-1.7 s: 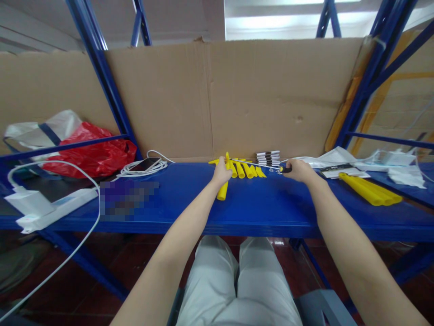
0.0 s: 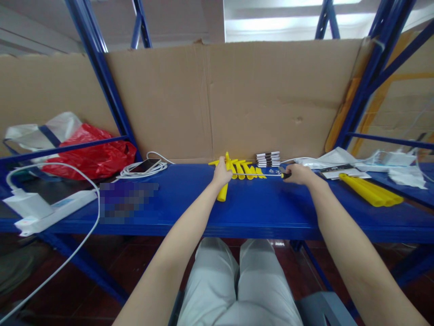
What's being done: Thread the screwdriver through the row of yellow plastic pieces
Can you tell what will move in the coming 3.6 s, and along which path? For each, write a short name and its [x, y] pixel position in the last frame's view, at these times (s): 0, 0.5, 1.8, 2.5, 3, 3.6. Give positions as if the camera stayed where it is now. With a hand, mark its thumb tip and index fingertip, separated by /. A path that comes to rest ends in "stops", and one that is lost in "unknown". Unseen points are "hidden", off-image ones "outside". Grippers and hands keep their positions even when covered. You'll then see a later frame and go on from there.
black and yellow screwdriver: [281, 176] [272, 178] [267, 184] stops
yellow T-shaped plastic scraper: [224, 177] [225, 177] [239, 182] [237, 182] [234, 182] [239, 179]
thin metal scraper blade: hidden hidden [253, 163] [254, 161] [283, 171] [283, 172]
left hand: [232, 172]/[229, 159] [230, 172]/[230, 160] [246, 179]/[251, 169] [243, 177]/[248, 168] [243, 176]/[246, 167] [250, 174]/[248, 161]
right hand: [285, 179]/[286, 177] [275, 181]/[275, 178] [253, 169]/[251, 170] [259, 169]/[258, 171] [284, 174]/[285, 177] [283, 168]/[281, 171]

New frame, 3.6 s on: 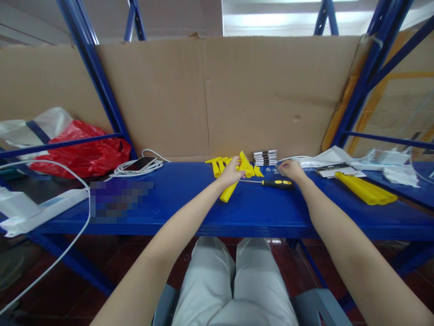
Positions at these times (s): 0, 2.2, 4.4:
left hand: [247, 173]/[245, 160] [242, 178]/[257, 175] [238, 176]/[254, 169]
right hand: [281, 167]/[278, 170] [266, 163]/[263, 165] [277, 167]/[286, 170]

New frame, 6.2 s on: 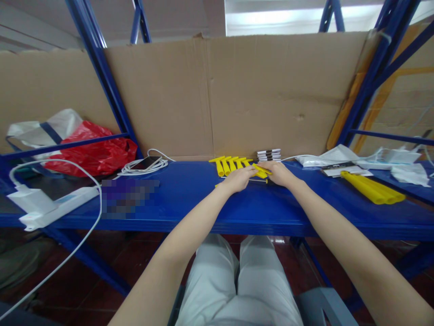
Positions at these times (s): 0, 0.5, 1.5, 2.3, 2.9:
yellow T-shaped plastic scraper: [245, 175] [247, 174] [247, 174] [247, 172] [256, 166]
left hand: [247, 176]/[259, 174] [245, 176]/[260, 170] [244, 175]/[256, 170] [244, 177]/[256, 172] [247, 175]/[255, 163]
right hand: [264, 171]/[253, 166] [263, 173]/[252, 169] [266, 167]/[265, 169] [256, 160]/[254, 165] [271, 154]/[268, 152]

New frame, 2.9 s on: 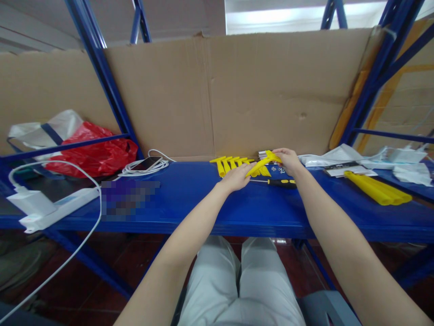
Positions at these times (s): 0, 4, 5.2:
yellow T-shaped plastic scraper: [258, 166] [213, 165] [212, 165]
yellow T-shaped plastic scraper: [368, 187] [368, 187] [359, 186]
left hand: [248, 176]/[256, 163] [215, 166]/[218, 163] [218, 169]/[221, 170]
right hand: [272, 154]/[270, 152] [266, 160]/[266, 161] [340, 180]/[345, 178]

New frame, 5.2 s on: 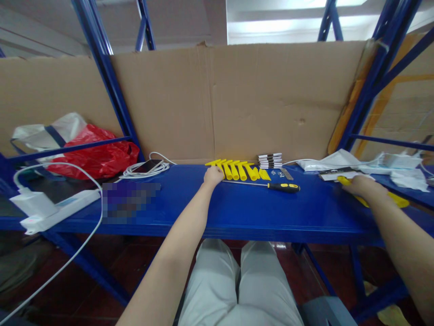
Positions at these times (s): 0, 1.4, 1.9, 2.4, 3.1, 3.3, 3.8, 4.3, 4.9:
yellow T-shaped plastic scraper: [358, 191] [255, 173] [245, 173] [233, 168] [219, 168] [219, 168] [222, 168] [224, 169] [230, 175]
black and white packaging card: [338, 173] [246, 163] [240, 163] [238, 164] [256, 161] [262, 161] [269, 150] [270, 155] [269, 153]
left hand: [219, 173]/[222, 173] [248, 164]/[249, 165] [235, 156]/[238, 158] [220, 152]/[224, 153] [219, 160]/[212, 155] [219, 161]/[214, 156] [223, 163]/[219, 157] [226, 164]/[222, 156] [235, 165]/[234, 160]
right hand: [339, 184]/[344, 182] [250, 172]/[252, 162] [248, 165]/[251, 167] [247, 163]/[254, 167] [264, 157]/[267, 159] [272, 158]/[276, 158] [277, 150]/[280, 148] [280, 151]/[282, 149] [273, 177]/[279, 178]

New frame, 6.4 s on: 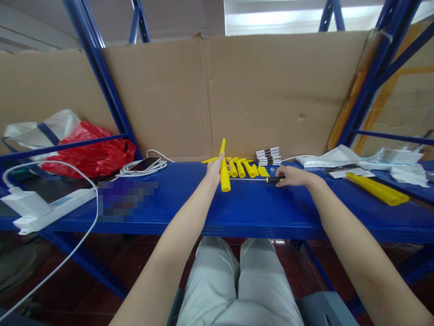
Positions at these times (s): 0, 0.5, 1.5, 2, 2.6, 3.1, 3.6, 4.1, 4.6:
black and yellow screwdriver: [269, 179] [269, 180] [274, 169] [280, 163] stops
yellow T-shaped plastic scraper: [224, 168] [226, 169] [223, 179] [222, 180] [221, 179] [221, 179] [221, 179] [225, 178] [224, 177]
left hand: [224, 150]/[225, 154] [224, 153]/[227, 153] [228, 167]/[231, 166] [227, 169]/[229, 171] [228, 172]/[229, 171] [226, 172]/[227, 172] [228, 172]/[228, 171] [231, 172]/[232, 166] [231, 169]/[233, 168]
right hand: [276, 186]/[277, 179] [276, 186]/[277, 180] [282, 169]/[279, 164] [288, 164]/[288, 159] stops

